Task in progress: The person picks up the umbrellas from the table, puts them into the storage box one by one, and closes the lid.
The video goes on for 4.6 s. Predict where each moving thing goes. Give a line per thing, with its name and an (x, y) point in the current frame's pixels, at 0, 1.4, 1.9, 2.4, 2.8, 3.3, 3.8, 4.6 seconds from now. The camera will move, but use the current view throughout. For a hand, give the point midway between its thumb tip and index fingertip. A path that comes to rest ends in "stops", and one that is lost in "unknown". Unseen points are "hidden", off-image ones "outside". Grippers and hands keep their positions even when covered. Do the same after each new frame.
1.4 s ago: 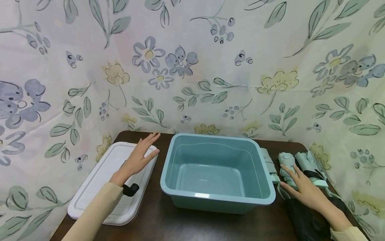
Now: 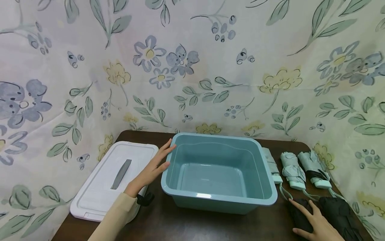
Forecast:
black folded umbrella: (307, 222) (304, 219) (301, 206) (296, 196) (291, 184) (283, 174) (277, 165) (254, 162)
right hand: (292, 213) (290, 203) (290, 189) (286, 178) (284, 167) (277, 157) (269, 148) (246, 147)

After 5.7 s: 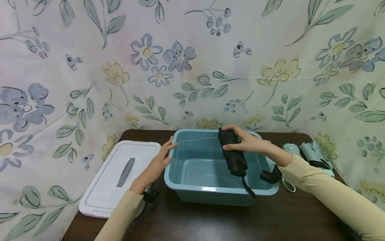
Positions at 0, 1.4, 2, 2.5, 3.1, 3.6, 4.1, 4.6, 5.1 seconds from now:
black folded umbrella: (232, 151) (208, 158) (201, 165) (196, 171) (190, 173) stops
right hand: (224, 138) (198, 146) (191, 155) (187, 162) (183, 163) (183, 163) (184, 161) (186, 150) (197, 143)

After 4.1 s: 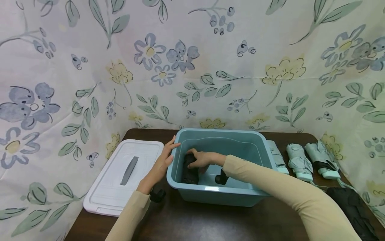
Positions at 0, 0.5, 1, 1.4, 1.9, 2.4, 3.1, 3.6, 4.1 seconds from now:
right hand: (187, 160) (189, 150) (199, 143) (208, 136) (223, 134) (242, 135) (264, 143) (279, 152) (291, 165)

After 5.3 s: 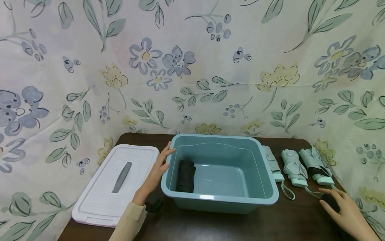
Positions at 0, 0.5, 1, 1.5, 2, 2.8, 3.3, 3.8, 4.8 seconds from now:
black folded umbrella: (340, 217) (340, 217) (340, 217) (345, 217) (346, 218) (340, 213) (330, 201) (317, 189) (295, 170)
right hand: (321, 195) (329, 201) (328, 208) (330, 212) (333, 211) (325, 191) (316, 177) (303, 169) (287, 149)

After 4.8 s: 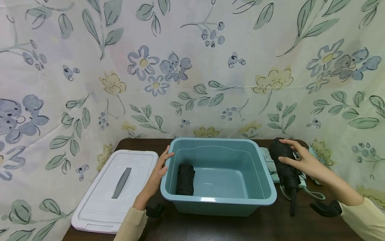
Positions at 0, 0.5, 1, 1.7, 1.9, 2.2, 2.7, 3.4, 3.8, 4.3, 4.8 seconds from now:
black folded umbrella: (285, 165) (275, 158) (269, 154) (251, 153) (249, 153) (245, 152) (236, 153) (223, 159) (217, 160) (213, 163) (210, 168)
right hand: (283, 150) (271, 142) (265, 137) (245, 138) (242, 138) (237, 138) (228, 140) (216, 146) (209, 149) (205, 152) (202, 157)

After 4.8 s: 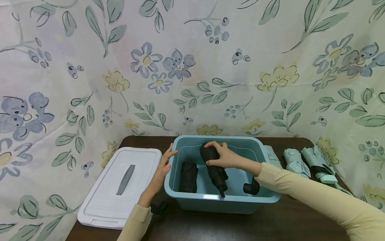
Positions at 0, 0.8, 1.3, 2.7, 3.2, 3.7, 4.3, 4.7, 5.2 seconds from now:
black folded umbrella: (214, 166) (209, 171) (207, 175) stops
right hand: (206, 155) (201, 160) (198, 164) (198, 169) (199, 168) (199, 167) (203, 165) (205, 164) (212, 163)

